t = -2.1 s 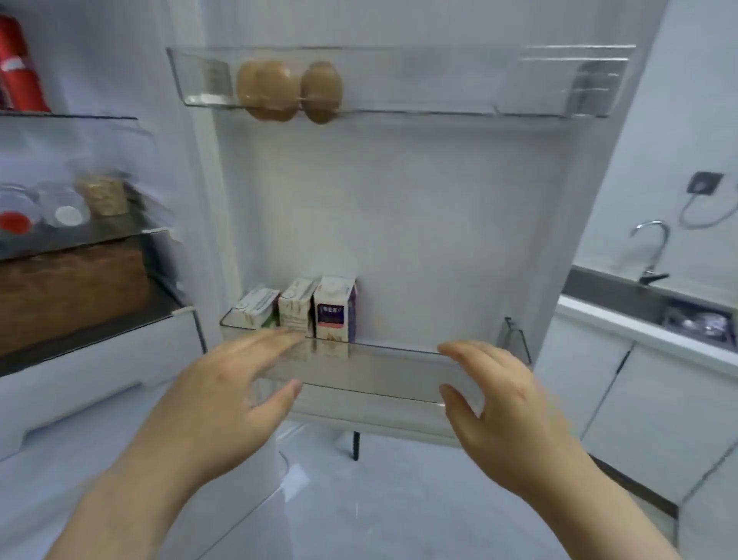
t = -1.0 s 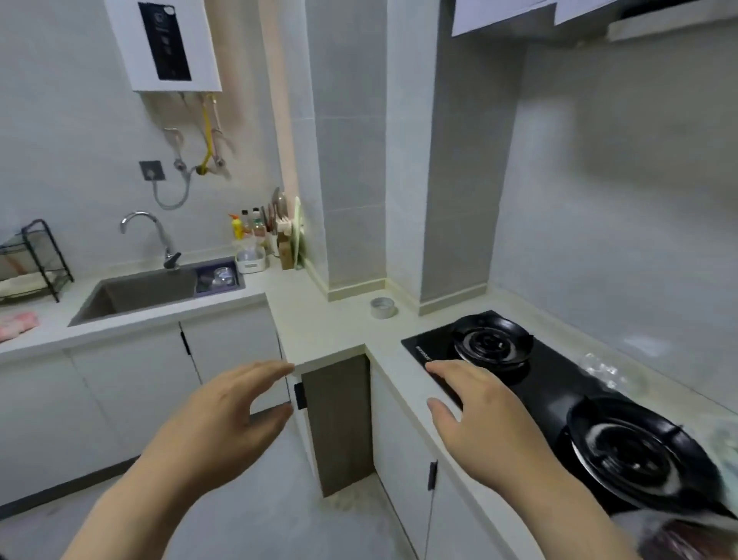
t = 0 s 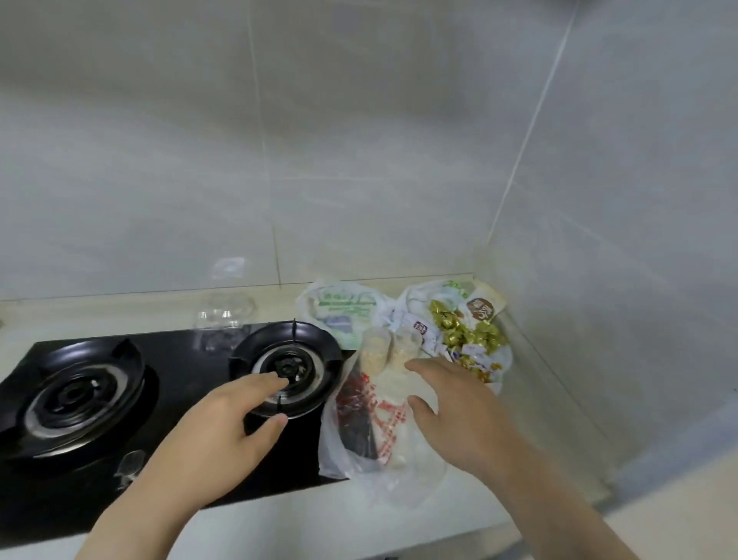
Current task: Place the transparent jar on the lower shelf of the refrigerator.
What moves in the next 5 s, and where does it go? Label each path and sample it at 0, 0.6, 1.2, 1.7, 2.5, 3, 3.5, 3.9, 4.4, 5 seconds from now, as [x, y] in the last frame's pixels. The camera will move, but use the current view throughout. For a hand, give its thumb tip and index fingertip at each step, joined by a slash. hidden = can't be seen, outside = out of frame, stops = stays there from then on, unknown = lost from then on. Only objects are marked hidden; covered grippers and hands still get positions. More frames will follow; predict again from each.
clear plastic jar of oats: [374, 350] [374, 350] [381, 343] [388, 342] outside hidden hidden hidden hidden hidden
clear plastic jar of oats: [404, 349] [404, 349] [411, 344] [432, 332] [321, 462] hidden hidden hidden hidden hidden
left hand: [283, 420]/[291, 376] [388, 361]/[386, 328] [399, 347]/[378, 329] [409, 347]/[381, 325] outside/[196, 549] unknown
right hand: [410, 391]/[402, 352] [433, 358]/[428, 326] [411, 361]/[412, 343] [433, 342]/[428, 328] [333, 475]/[310, 431] unknown

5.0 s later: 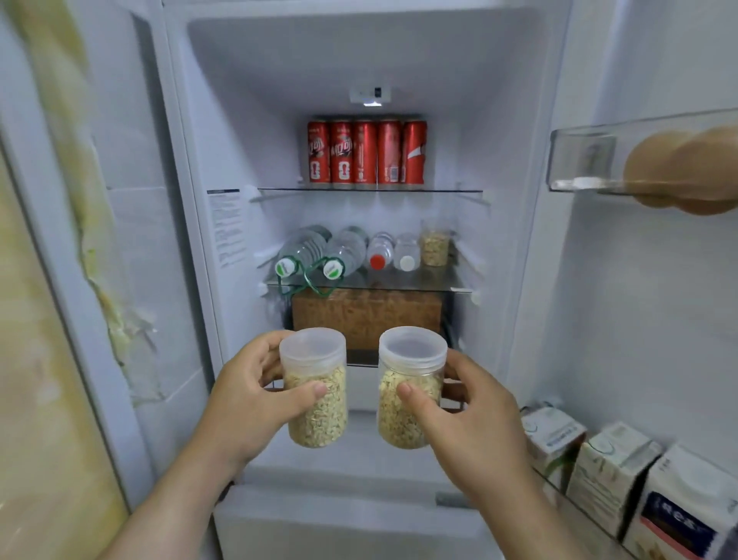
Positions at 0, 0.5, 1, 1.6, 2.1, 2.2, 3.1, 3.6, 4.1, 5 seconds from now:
clear plastic jar of oats: [315, 387] [356, 277] [419, 245] [431, 250] stops
clear plastic jar of oats: [409, 387] [422, 314] [442, 276] [442, 264] [444, 264] [443, 264] [437, 257] stops
left hand: [323, 396]/[311, 345] [362, 274]/[353, 237] [430, 230]/[422, 208] [437, 243]/[439, 220] [435, 241]/[440, 222] [434, 243]/[439, 222] [383, 257]/[384, 232] [383, 257]/[384, 233] [384, 251]/[382, 230] [478, 327]/[488, 288]
right hand: [403, 386]/[415, 351] [402, 307]/[422, 289] [424, 263]/[436, 264] [422, 246]/[450, 243] [425, 248]/[448, 246] [423, 247]/[447, 244] [434, 258]/[436, 228] [435, 259]/[439, 228] [432, 261]/[445, 221] [533, 380]/[538, 335]

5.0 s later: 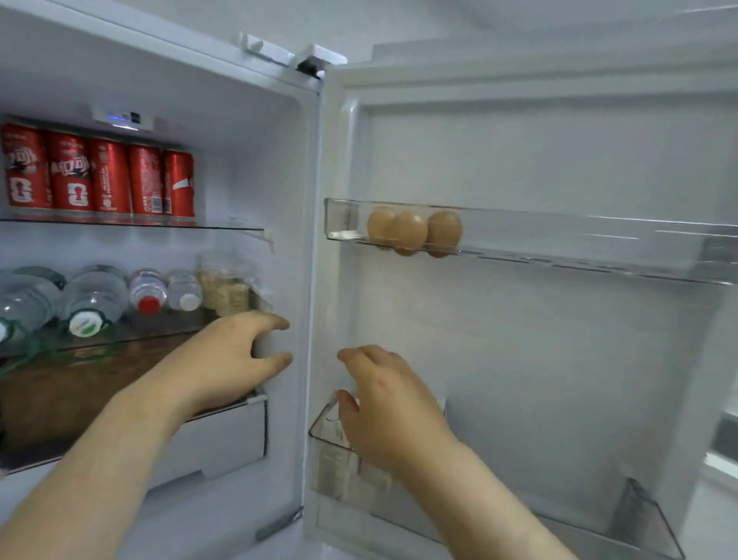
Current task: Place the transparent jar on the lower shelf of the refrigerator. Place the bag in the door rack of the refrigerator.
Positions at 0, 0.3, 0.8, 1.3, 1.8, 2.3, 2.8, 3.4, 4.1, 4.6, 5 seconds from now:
left hand: [293, 353]/[293, 317] [450, 436]/[454, 397] outside unknown
right hand: [341, 382]/[337, 347] [545, 483]/[532, 415] outside unknown

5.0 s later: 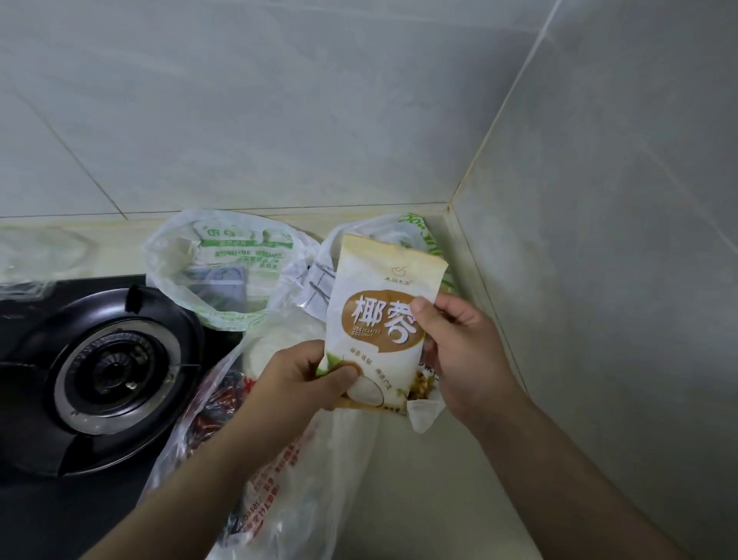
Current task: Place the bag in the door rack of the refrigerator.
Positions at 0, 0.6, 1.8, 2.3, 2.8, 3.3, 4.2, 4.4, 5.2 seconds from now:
bag of desiccated coconut: [382, 324] [412, 307] [475, 473] outside hidden hidden hidden hidden hidden
left hand: [351, 372]/[363, 374] [320, 302]/[321, 302] [428, 531]/[435, 490] outside unknown
right hand: [411, 302]/[403, 301] [412, 327]/[407, 319] [469, 546]/[467, 535] outside unknown

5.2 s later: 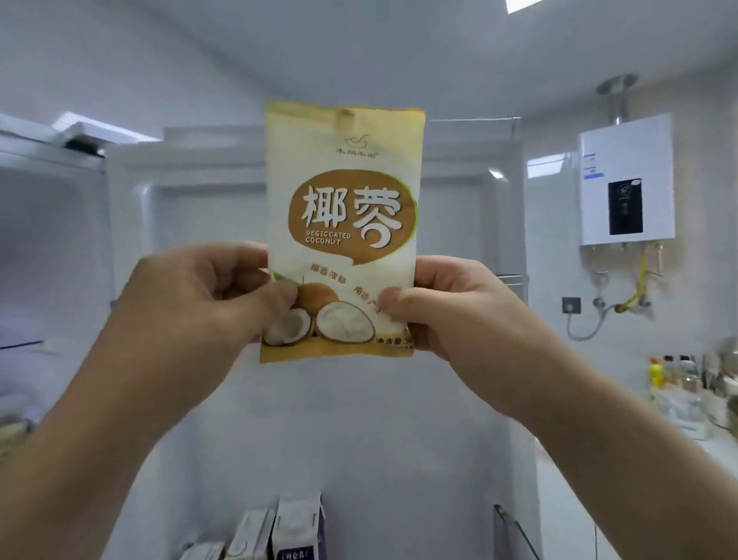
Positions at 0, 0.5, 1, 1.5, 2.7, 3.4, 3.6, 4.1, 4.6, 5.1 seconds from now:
bag of desiccated coconut: [343, 231] [344, 197] [337, 245] [336, 259] [342, 258] [342, 258] hidden hidden hidden hidden
left hand: [324, 312]/[305, 258] [315, 230]/[305, 236] [304, 275]/[289, 280] [304, 285]/[289, 289] [295, 227]/[299, 210] [523, 349]/[512, 274] outside/[697, 355] outside unknown
right hand: [384, 302]/[360, 297] [375, 245]/[377, 240] [381, 280]/[369, 288] [377, 287]/[378, 294] [405, 231]/[409, 205] outside outside unknown

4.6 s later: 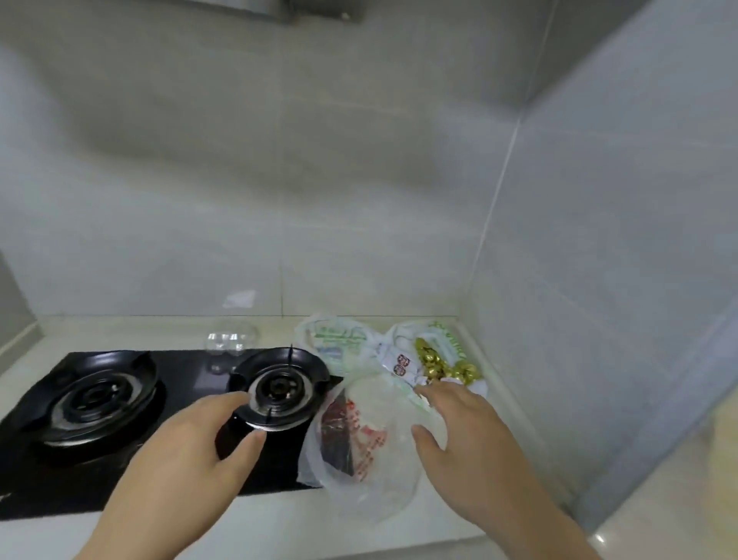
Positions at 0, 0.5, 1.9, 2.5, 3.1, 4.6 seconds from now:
gold foil snack packet: [465, 372] [465, 372] [465, 372] [465, 366] [465, 353] [475, 339]
gold foil snack packet: [436, 371] [436, 371] [436, 371] [436, 371] [436, 371] [394, 380]
left hand: [265, 432]/[256, 387] [394, 405]/[389, 388] [403, 420]/[402, 404] [403, 420]/[403, 403] [405, 402]/[400, 388] [410, 352]/[405, 356]
right hand: [414, 416]/[414, 372] [491, 411]/[489, 386] [455, 385]/[458, 382] [465, 383]/[456, 365] [461, 359]/[469, 349] [468, 338]/[472, 334]

